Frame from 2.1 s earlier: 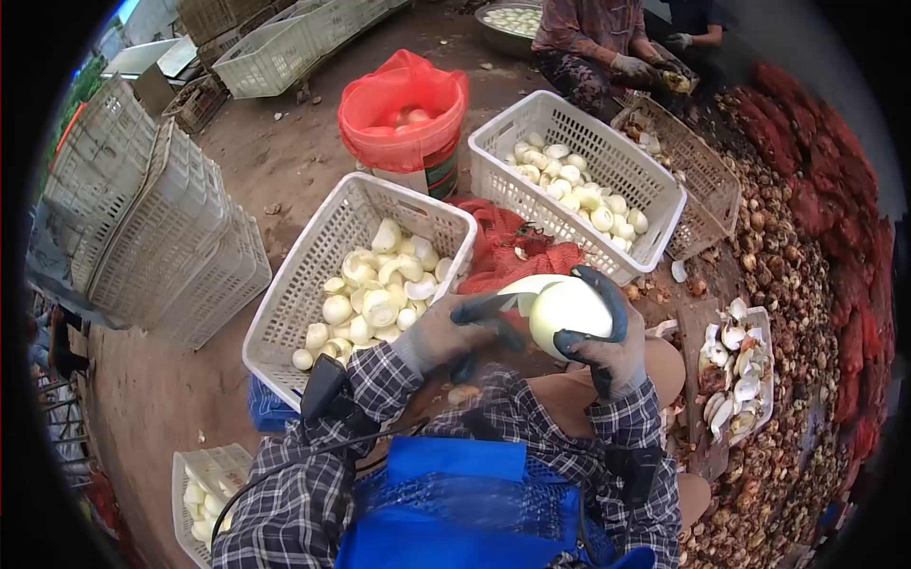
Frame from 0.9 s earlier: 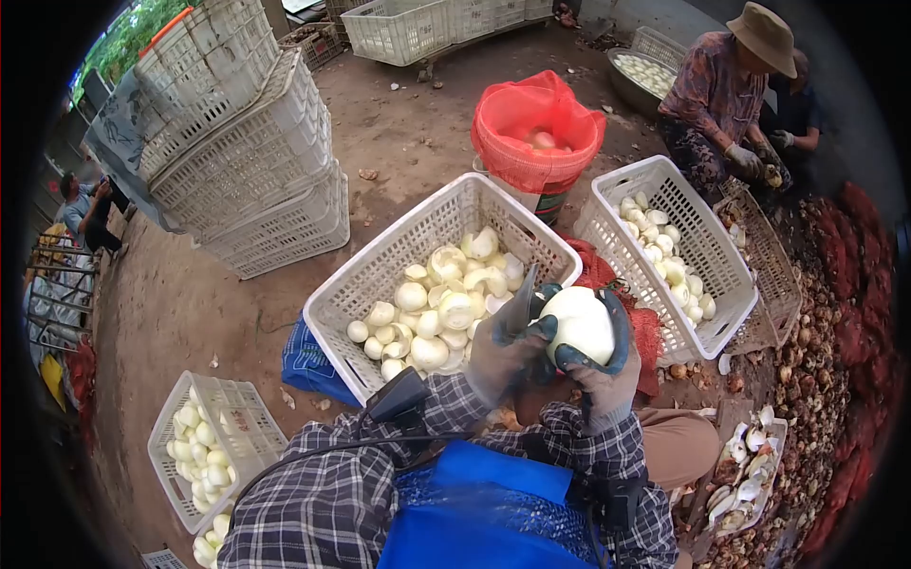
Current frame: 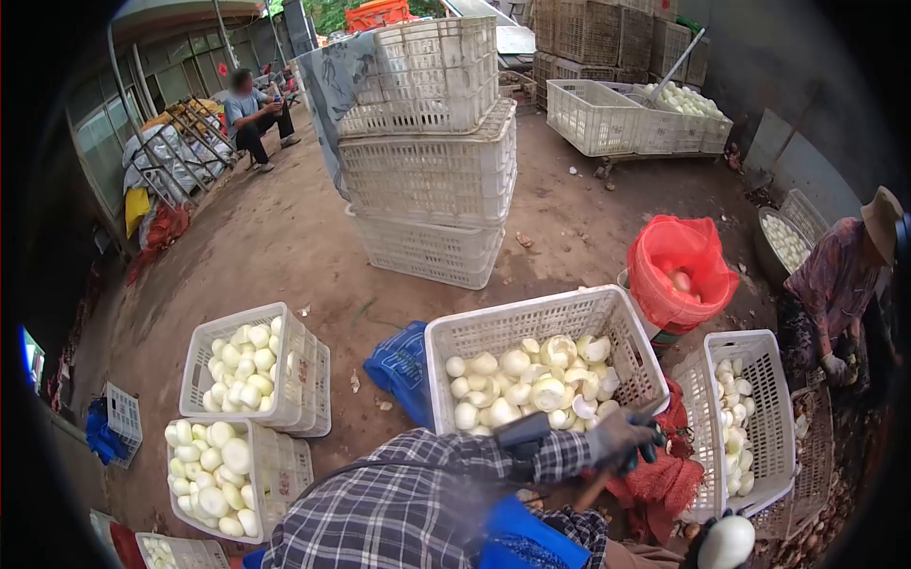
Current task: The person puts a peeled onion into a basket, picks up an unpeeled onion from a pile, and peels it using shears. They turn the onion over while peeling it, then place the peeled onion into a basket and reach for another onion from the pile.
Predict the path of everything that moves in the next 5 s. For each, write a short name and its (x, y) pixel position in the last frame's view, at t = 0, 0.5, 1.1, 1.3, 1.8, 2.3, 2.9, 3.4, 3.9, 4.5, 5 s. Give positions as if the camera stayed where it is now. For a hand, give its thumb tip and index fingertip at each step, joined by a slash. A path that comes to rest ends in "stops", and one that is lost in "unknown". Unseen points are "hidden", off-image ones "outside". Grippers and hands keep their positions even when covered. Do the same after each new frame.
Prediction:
peeled white onion: (727, 542) hidden outside outside hidden hidden hidden hidden hidden hidden hidden
curved knife with wooden handle: (615, 455) outside outside outside outside outside outside outside outside outside outside
left hand: (654, 436)/(658, 439) outside outside outside outside outside outside outside outside outside outside

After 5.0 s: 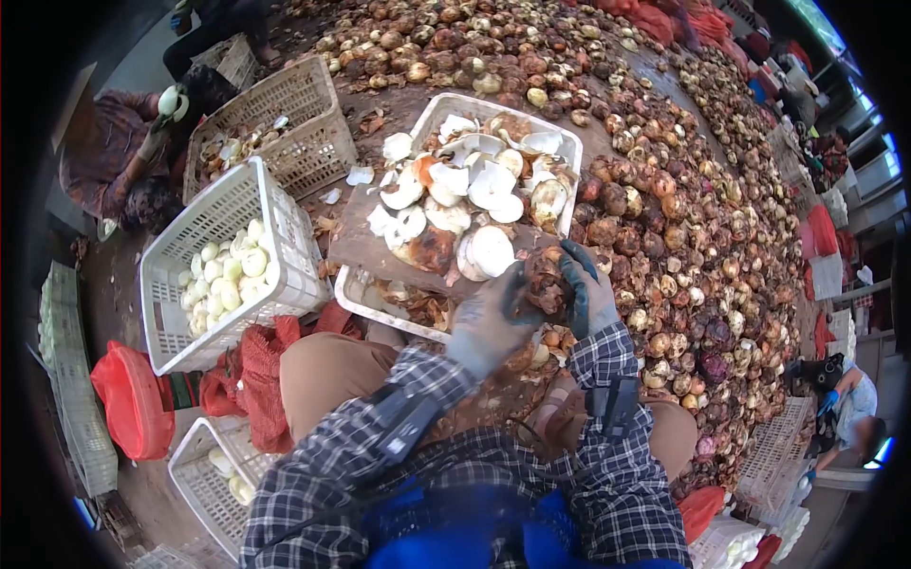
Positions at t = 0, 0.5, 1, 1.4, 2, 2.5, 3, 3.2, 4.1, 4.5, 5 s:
curved knife with wooden handle: (510, 292) (491, 253) (467, 232) (462, 239) (519, 305) (510, 304) (531, 315) (530, 314) (528, 304) (529, 303) (520, 309)
large brown-skinned onion: (548, 280) (530, 272) (526, 286) (521, 283) (555, 287) (548, 290) (550, 293) (548, 292) (549, 291) (549, 289) (555, 284)
left hand: (531, 312)/(521, 267) (501, 266)/(493, 259) (484, 240)/(480, 244) (471, 252)/(460, 237) (522, 319)/(511, 284) (509, 318)/(496, 297) (532, 336)/(515, 310) (531, 336)/(515, 311) (525, 326)/(513, 306) (527, 326)/(513, 308) (522, 336)/(505, 322)
right hand: (561, 260)/(562, 242) (516, 300)/(540, 241) (534, 302)/(541, 257) (528, 294)/(539, 249) (583, 261)/(566, 250) (570, 264)/(559, 253) (582, 265)/(567, 256) (581, 267)/(566, 257) (575, 267)/(564, 256) (578, 262)/(563, 251) (582, 260)/(569, 256)

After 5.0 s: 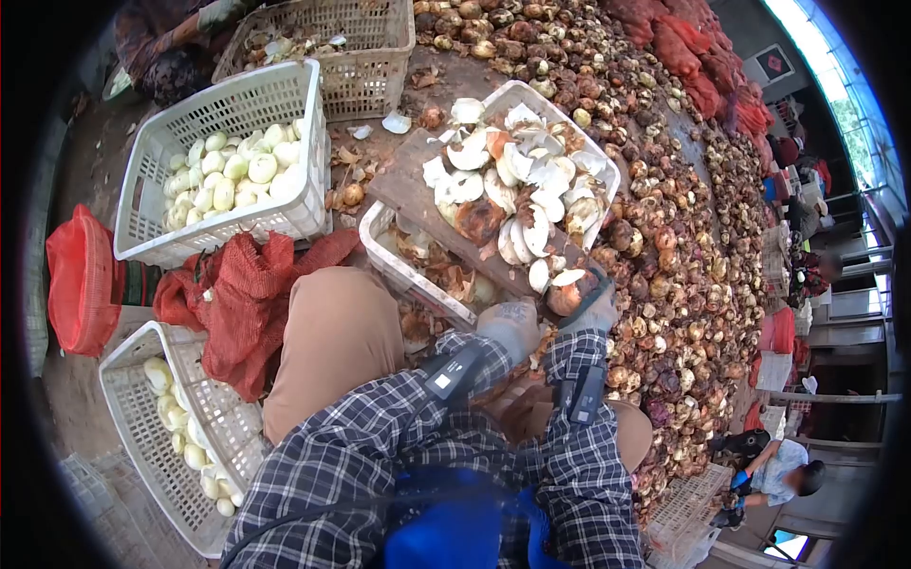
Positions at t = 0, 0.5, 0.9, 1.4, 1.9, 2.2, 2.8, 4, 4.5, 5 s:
curved knife with wooden handle: (541, 303) (539, 295) (526, 292) (528, 277) (558, 294) (544, 300) (556, 293) (545, 287) (542, 295) (543, 310)
large brown-skinned onion: (571, 292) (569, 297) (568, 293) (583, 284) (585, 291) (575, 283) (573, 281) (573, 283) (569, 296) (578, 314)
left hand: (537, 328)/(521, 311) (534, 317)/(522, 303) (531, 311)/(512, 291) (531, 295)/(517, 281) (560, 302)/(546, 289) (549, 311)/(535, 294) (551, 314)/(538, 288) (542, 313)/(526, 296) (538, 308)/(523, 296) (542, 329)/(530, 309)
right hand: (601, 279)/(589, 271) (569, 304)/(593, 265) (588, 288)/(593, 283) (615, 273)/(615, 260) (610, 282)/(606, 270) (598, 268)/(596, 259) (599, 269)/(593, 257) (601, 268)/(596, 257) (582, 299)/(580, 297) (606, 309)/(584, 296)

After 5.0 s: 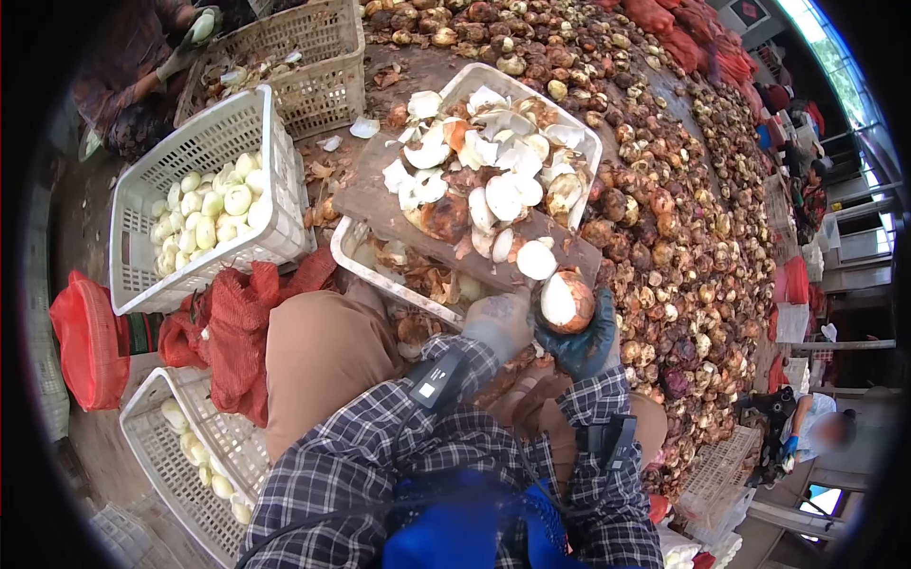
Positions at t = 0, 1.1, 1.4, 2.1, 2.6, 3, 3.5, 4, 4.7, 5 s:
curved knife with wooden handle: (530, 302) (550, 166) (519, 158) (581, 226) (588, 298) (582, 293) (576, 308) (585, 301) (581, 293) (576, 307)
large brown-skinned onion: (567, 302) (611, 252) (624, 261) (613, 268) (660, 280) (648, 280) (668, 270) (641, 272) (637, 272) (665, 266)
left hand: (531, 322)/(517, 302) (586, 200)/(571, 183) (545, 169)/(526, 137) (580, 266)/(567, 233) (557, 329)/(578, 282) (558, 328)/(571, 284) (557, 344)/(579, 287) (554, 334)/(579, 279) (566, 328)/(586, 279) (552, 343)/(579, 288)
right hand: (597, 293)/(572, 281) (577, 283)/(624, 209) (592, 304)/(640, 217) (578, 302)/(637, 218) (640, 339)/(668, 228) (631, 314)/(663, 229) (687, 287)/(660, 215) (636, 303)/(644, 216) (626, 314)/(644, 217) (698, 275)/(663, 211)

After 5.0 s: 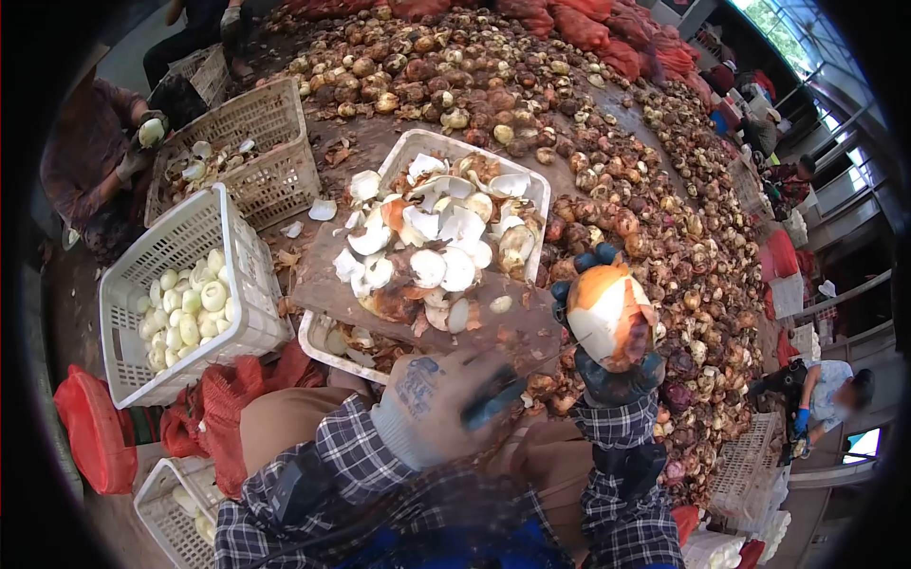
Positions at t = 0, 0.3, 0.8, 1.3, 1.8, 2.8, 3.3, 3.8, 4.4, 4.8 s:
curved knife with wooden handle: (515, 380) (515, 376) (503, 366) (487, 345) (497, 355) (468, 349) (436, 301) (412, 279) (512, 360) (473, 332)
large brown-skinned onion: (609, 314) (592, 320) (577, 320) (572, 306) (582, 311) (591, 322) (509, 339) (518, 326) (589, 310) (565, 320)
left hand: (497, 417)/(515, 361) (505, 402)/(502, 342) (473, 368)/(480, 328) (473, 380)/(476, 311) (473, 391)/(481, 318) (485, 360)/(498, 367) (458, 303)/(467, 293) (458, 289)/(448, 267) (506, 374)/(503, 305) (480, 351)/(485, 313)
right hand: (642, 319)/(602, 253) (636, 326)/(577, 265) (638, 338)/(567, 265) (574, 368)/(593, 266) (568, 382)/(603, 262) (653, 330)/(588, 273) (499, 349)/(514, 277) (528, 350)/(533, 293) (607, 344)/(599, 299) (552, 367)/(599, 267)

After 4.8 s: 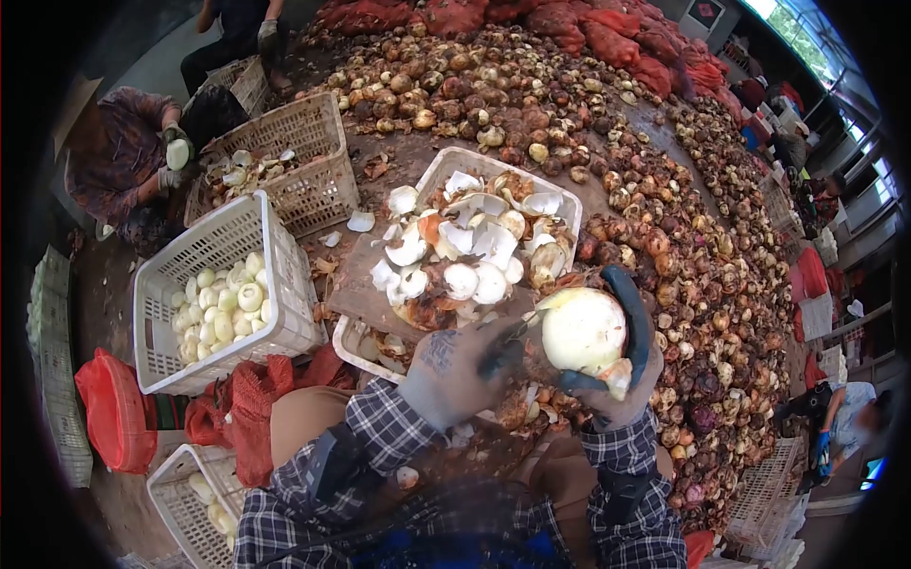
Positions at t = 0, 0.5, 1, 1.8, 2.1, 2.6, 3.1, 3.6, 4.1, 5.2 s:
curved knife with wooden handle: (498, 341) (487, 330) (460, 305) (491, 305) (491, 324) (477, 319) (437, 276) (525, 354) (538, 363) (538, 361)
large brown-skinned onion: (584, 331) (598, 324) (543, 321) (604, 364) (574, 355) (573, 337) (584, 333) (626, 321) (629, 315) (623, 320)
left hand: (504, 359)/(511, 324) (521, 341)/(516, 308) (490, 318)/(494, 305) (537, 333)/(523, 275) (523, 332)/(526, 324) (521, 336)/(516, 330) (484, 286)/(475, 258) (515, 371)/(523, 316) (515, 379)/(533, 311) (519, 360)/(536, 298)
right hand: (569, 374)/(619, 283) (630, 353)/(599, 288) (581, 358)/(579, 284) (656, 396)/(596, 284) (613, 379)/(593, 278) (596, 356)/(595, 291) (643, 325)/(574, 298) (680, 325)/(635, 283) (680, 324)/(619, 280) (682, 327)/(627, 281)

